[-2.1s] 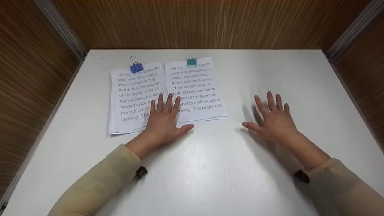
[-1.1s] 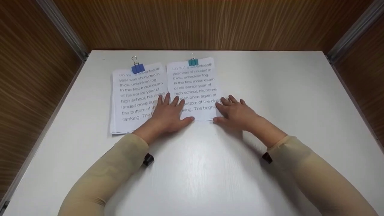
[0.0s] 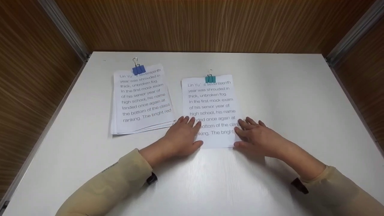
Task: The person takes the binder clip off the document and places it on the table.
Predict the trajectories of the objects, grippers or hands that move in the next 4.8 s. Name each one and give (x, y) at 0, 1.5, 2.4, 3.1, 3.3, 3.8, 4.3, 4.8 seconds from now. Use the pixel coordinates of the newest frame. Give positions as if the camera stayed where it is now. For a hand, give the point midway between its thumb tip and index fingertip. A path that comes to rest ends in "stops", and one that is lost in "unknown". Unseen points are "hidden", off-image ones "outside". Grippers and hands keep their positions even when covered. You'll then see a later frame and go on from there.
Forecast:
stack of printed pages: (211, 110) (214, 128) (215, 129) (214, 129) (214, 129) (215, 128) (221, 128) (223, 133)
teal binder clip: (210, 79) (216, 93) (216, 93) (216, 93) (216, 93) (220, 90) (225, 87) (231, 91)
left hand: (205, 130) (206, 138) (198, 97) (201, 95) (202, 96) (203, 93) (206, 92) (210, 96)
right hand: (239, 135) (244, 159) (244, 159) (243, 159) (243, 159) (245, 156) (261, 100) (243, 79)

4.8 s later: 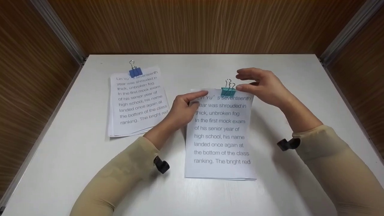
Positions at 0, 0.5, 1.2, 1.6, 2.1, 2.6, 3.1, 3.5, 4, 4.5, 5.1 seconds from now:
teal binder clip: (228, 91) (230, 93) (230, 94) (242, 78) (272, 84) (284, 96) (286, 100) stops
left hand: (207, 97) (208, 98) (208, 98) (206, 99) (204, 99) (203, 100) (203, 100) (204, 100) (205, 97) (202, 101) (201, 144)
right hand: (239, 79) (232, 83) (232, 85) (247, 69) (278, 77) (289, 88) (291, 92) (292, 92) (283, 99) (251, 129) (243, 150)

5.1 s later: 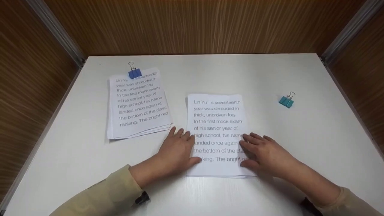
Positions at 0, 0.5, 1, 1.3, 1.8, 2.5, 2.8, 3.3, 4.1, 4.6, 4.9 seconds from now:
stack of printed pages: (218, 134) (232, 122) (244, 111) (248, 106) (248, 102) stops
stack of printed pages: (138, 102) (138, 102) (138, 102) (138, 102) (138, 102) (138, 102) (138, 102) (138, 103) (153, 104) (170, 109) (177, 112)
blue binder clip: (134, 73) (134, 73) (134, 73) (134, 73) (134, 73) (134, 73) (134, 73) (134, 73) (149, 73) (166, 77) (173, 79)
left hand: (201, 145) (213, 134) (228, 122) (232, 116) (233, 112) (170, 115) (143, 122) (134, 130) unknown
right hand: (244, 151) (254, 140) (266, 128) (268, 120) (269, 115) (225, 117) (193, 119) (170, 127) (185, 130) (202, 136) (209, 141)

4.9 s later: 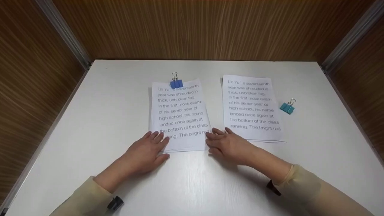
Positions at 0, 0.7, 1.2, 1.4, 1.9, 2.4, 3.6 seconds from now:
stack of printed pages: (179, 116) (188, 122) (190, 122) (190, 122) (189, 123) (189, 122) (190, 119)
blue binder clip: (176, 83) (186, 88) (188, 89) (189, 89) (189, 89) (189, 89) (192, 82)
left hand: (171, 145) (178, 152) (180, 154) (181, 149) (172, 98) (174, 90) (178, 85)
right hand: (210, 144) (219, 153) (221, 156) (221, 156) unknown

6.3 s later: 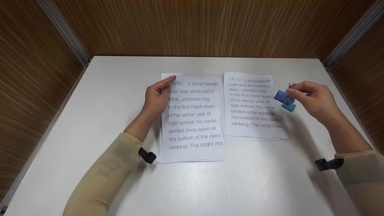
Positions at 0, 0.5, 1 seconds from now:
blue binder clip: (283, 97) (295, 119) (295, 121)
right hand: (290, 90) (301, 110) (303, 112)

